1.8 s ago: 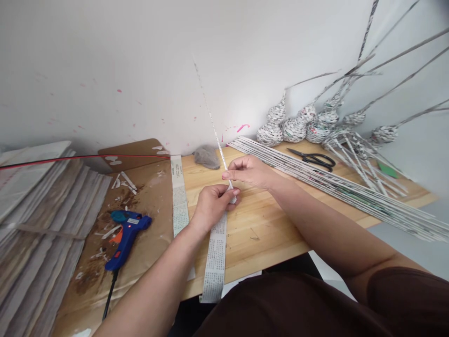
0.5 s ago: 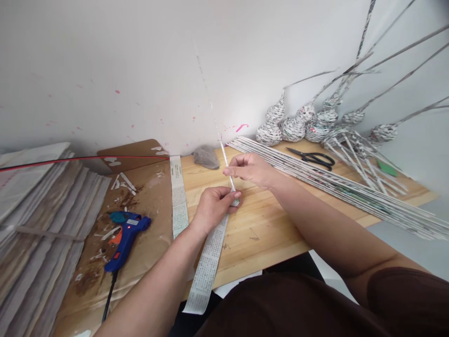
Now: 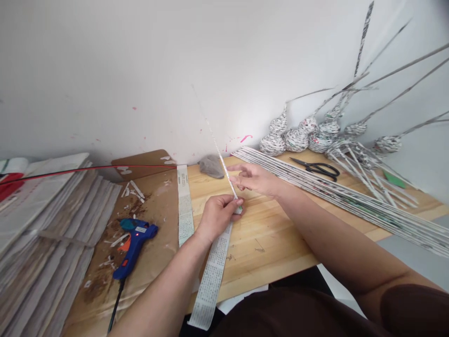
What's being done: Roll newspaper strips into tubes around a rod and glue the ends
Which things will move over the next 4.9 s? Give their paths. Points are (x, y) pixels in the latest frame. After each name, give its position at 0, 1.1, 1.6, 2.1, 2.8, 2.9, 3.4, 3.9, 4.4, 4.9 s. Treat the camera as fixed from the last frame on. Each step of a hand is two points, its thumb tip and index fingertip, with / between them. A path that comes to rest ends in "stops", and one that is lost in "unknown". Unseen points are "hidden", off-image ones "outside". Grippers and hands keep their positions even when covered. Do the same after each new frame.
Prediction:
newspaper strip tube: (233, 191) (234, 194) (234, 193) (235, 193) (215, 181) (216, 180) (214, 177) (232, 188) (238, 188) (238, 184)
left hand: (244, 201)/(246, 207) (246, 202)/(247, 209) (245, 201)/(247, 208) (245, 201)/(247, 207) (226, 186)/(232, 188) (227, 186)/(232, 189) (227, 186)/(231, 189) (243, 197)/(239, 182) (217, 165)/(214, 155) (220, 158)/(216, 166)
right hand: (230, 181)/(226, 174) (229, 190)/(230, 190) (228, 188)/(232, 187) (226, 187)/(232, 190) (212, 170)/(217, 161) (209, 168)/(214, 165) (222, 159)/(223, 178) (230, 193)/(233, 199) (239, 189)/(241, 194) (238, 188)/(240, 193)

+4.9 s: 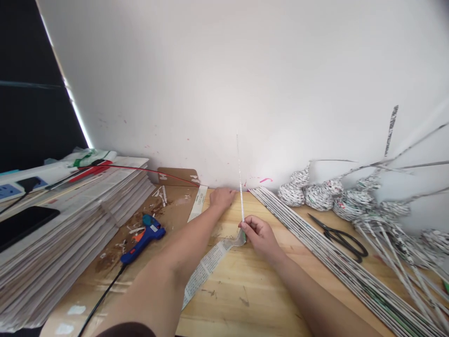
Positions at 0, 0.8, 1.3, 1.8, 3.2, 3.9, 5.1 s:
newspaper strip tube: (243, 221) (242, 236) (229, 250) (235, 238) (237, 232) stops
left hand: (237, 191)/(231, 196) outside/(246, 315) (208, 282)/(212, 258) (248, 258)/(246, 245) (244, 250)/(242, 259) (246, 252)/(245, 260) (247, 254)/(250, 256)
right hand: (242, 224)/(243, 230) (242, 240)/(241, 245) (229, 259)/(230, 263) (235, 244)/(236, 247) (233, 226)/(237, 229) (234, 228)/(233, 230) (233, 234)/(236, 238)

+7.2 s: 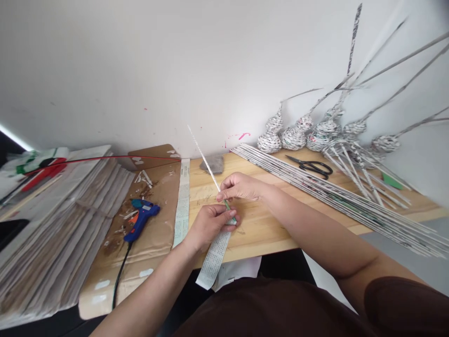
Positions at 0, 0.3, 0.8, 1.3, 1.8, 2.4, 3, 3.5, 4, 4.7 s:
newspaper strip tube: (222, 194) (214, 199) (225, 174) (237, 159) (246, 166) (238, 152) (232, 168) (230, 179) (231, 183) (231, 185)
left hand: (238, 212)/(240, 217) (233, 215)/(235, 215) (208, 205)/(208, 213) (201, 175)/(202, 182) (213, 173)/(216, 177) (199, 150)/(200, 150) (189, 165)/(189, 165) (193, 170)/(192, 171) stops
right hand: (217, 201)/(222, 200) (218, 214)/(218, 207) (216, 186)/(223, 180) (221, 167)/(233, 168) (216, 173)/(227, 174) (197, 222)/(188, 229) (204, 202)/(198, 195) (219, 179)/(221, 181) (218, 181)/(221, 184) (218, 184)/(222, 187)

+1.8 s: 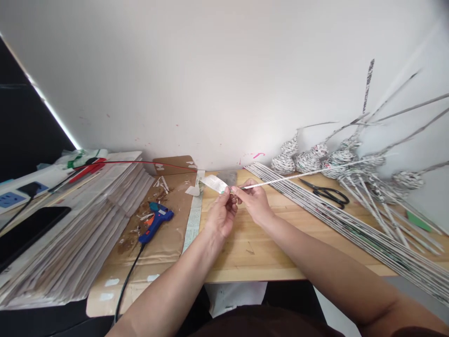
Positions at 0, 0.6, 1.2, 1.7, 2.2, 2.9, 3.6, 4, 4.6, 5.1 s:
newspaper strip tube: (261, 184) (256, 171) (247, 185) (245, 195) (245, 199) (244, 201) (243, 202) (245, 203) (250, 209) (249, 207)
left hand: (229, 187)/(231, 191) (220, 165)/(221, 165) (208, 177)/(208, 176) (210, 182)/(209, 183) stops
right hand: (233, 187)/(242, 190) (214, 232)/(203, 237) (219, 214)/(214, 206) (233, 193)/(235, 195) (233, 195)/(235, 199) (232, 198)/(235, 202) (230, 201)/(234, 203) (231, 200)/(234, 203) (232, 200)/(237, 211) (230, 200)/(236, 206)

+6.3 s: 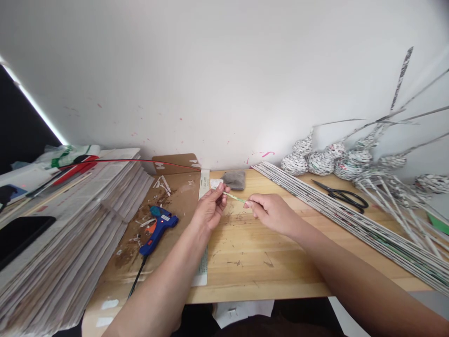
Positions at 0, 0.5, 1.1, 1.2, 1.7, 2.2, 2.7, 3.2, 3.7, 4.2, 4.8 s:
newspaper strip tube: (270, 212) (271, 213) (271, 213) (271, 216) (271, 216) (267, 224) (268, 227) (268, 246) (276, 263) (266, 254) (266, 253)
right hand: (249, 202)/(249, 212) (248, 205)/(249, 214) (247, 204)/(250, 213) (248, 204)/(248, 212) (248, 204)/(248, 213) (242, 206)/(242, 214) (237, 208)/(241, 214) (242, 219)/(246, 229) (238, 219)/(240, 228) (234, 212)/(237, 225) (231, 207)/(233, 220)

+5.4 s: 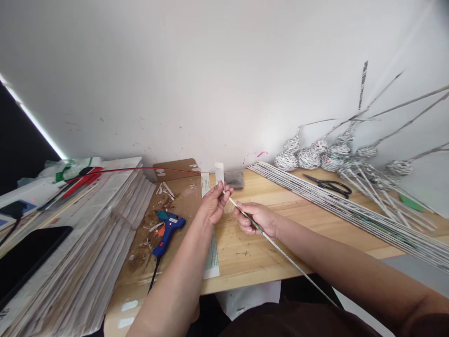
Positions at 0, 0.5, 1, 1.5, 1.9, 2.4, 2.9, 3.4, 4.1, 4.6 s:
newspaper strip tube: (270, 240) (275, 238) (275, 239) (275, 242) (278, 240) (278, 240) (277, 240) (279, 237) (279, 239) (277, 244)
right hand: (236, 201)/(237, 213) (233, 204)/(238, 211) (235, 199)/(235, 211) (233, 198)/(234, 210) (233, 199)/(235, 209) (234, 198)/(236, 209) (233, 197)/(233, 209) (235, 196)/(237, 206) stops

